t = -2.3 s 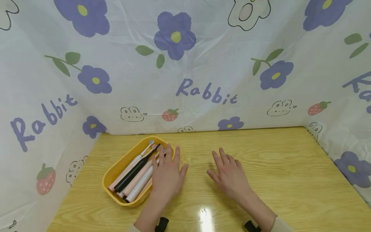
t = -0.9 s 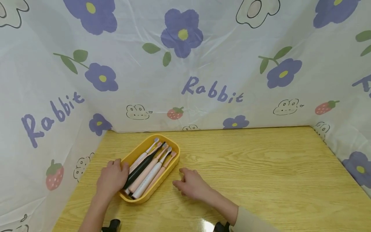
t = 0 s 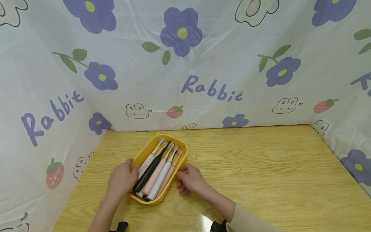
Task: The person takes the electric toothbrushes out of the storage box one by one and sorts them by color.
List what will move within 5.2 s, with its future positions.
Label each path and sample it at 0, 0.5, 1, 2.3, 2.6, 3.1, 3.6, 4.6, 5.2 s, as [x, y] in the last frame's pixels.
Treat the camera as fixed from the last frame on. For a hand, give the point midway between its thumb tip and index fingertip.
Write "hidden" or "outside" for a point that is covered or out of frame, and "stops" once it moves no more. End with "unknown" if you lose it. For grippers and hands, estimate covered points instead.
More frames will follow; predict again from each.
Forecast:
yellow storage box: [157, 169] [175, 172] [192, 173] [208, 171] stops
white electric toothbrush: [162, 175] [162, 175] [162, 175] [162, 175] [162, 175] [218, 170] [217, 168] [242, 134] [239, 133]
left hand: [130, 161] [147, 165] [165, 173] [180, 168] [185, 167] stops
right hand: [172, 172] [189, 172] [210, 167] [225, 153] [210, 146] [203, 145] [201, 154] [232, 131] [231, 131]

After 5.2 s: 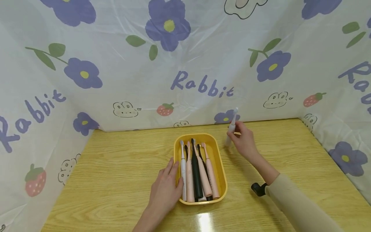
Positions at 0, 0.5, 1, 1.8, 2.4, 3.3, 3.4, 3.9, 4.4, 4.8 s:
pink electric toothbrush: [202, 171] [202, 171] [202, 171] [202, 171] [202, 171] [205, 172] [206, 172] [206, 173] [210, 171] [220, 166]
right hand: [223, 128] [221, 128] [224, 126] [202, 131] [190, 144] [194, 145] [194, 147] [196, 163] [199, 162] [209, 155]

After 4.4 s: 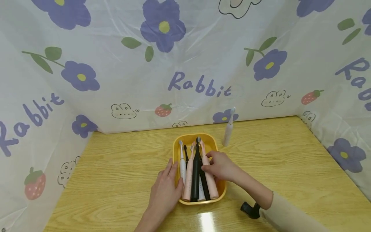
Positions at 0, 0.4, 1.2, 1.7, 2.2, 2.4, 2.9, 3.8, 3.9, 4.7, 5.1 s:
pink electric toothbrush: [208, 171] [217, 166] [249, 147] [259, 132] [263, 128] stops
right hand: [198, 162] [208, 155] [241, 138] [253, 127] [256, 123] [258, 124] [260, 124] [224, 126] [213, 132] [195, 145] [191, 146]

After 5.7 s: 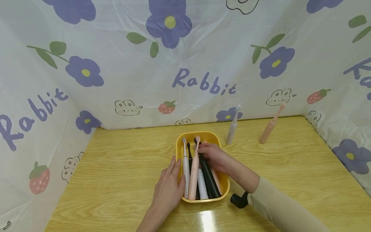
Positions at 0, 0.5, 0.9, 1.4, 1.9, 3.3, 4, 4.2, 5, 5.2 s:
black electric toothbrush: [206, 170] [207, 171] [201, 172] [202, 170] [221, 154] [301, 134] [305, 129] stops
right hand: [190, 149] [192, 155] [192, 159] [193, 158] [213, 146] [290, 128] [296, 123] [297, 122] [301, 119] [312, 114]

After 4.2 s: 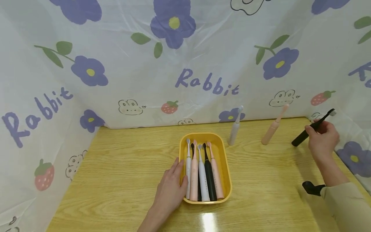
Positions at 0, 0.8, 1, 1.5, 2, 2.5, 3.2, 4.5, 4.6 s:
pink electric toothbrush: [194, 173] [194, 173] [194, 173] [194, 173] [194, 173] [193, 173] [198, 170] [274, 136] [275, 136]
right hand: [301, 123] [304, 120] [316, 115] [267, 109] [199, 143] [192, 147] [191, 159] [265, 132] [266, 133]

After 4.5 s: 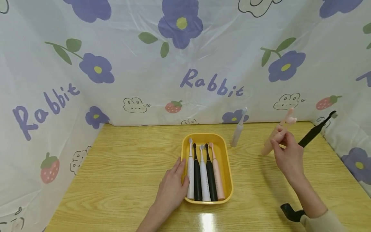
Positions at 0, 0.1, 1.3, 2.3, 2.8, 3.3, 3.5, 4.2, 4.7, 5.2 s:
white electric toothbrush: [191, 170] [191, 170] [191, 170] [191, 170] [191, 170] [188, 168] [189, 169] [199, 163] [238, 142] [244, 140]
right hand: [268, 134] [270, 135] [282, 131] [200, 145] [191, 145] [184, 150] [182, 153] [191, 154] [229, 137] [237, 135]

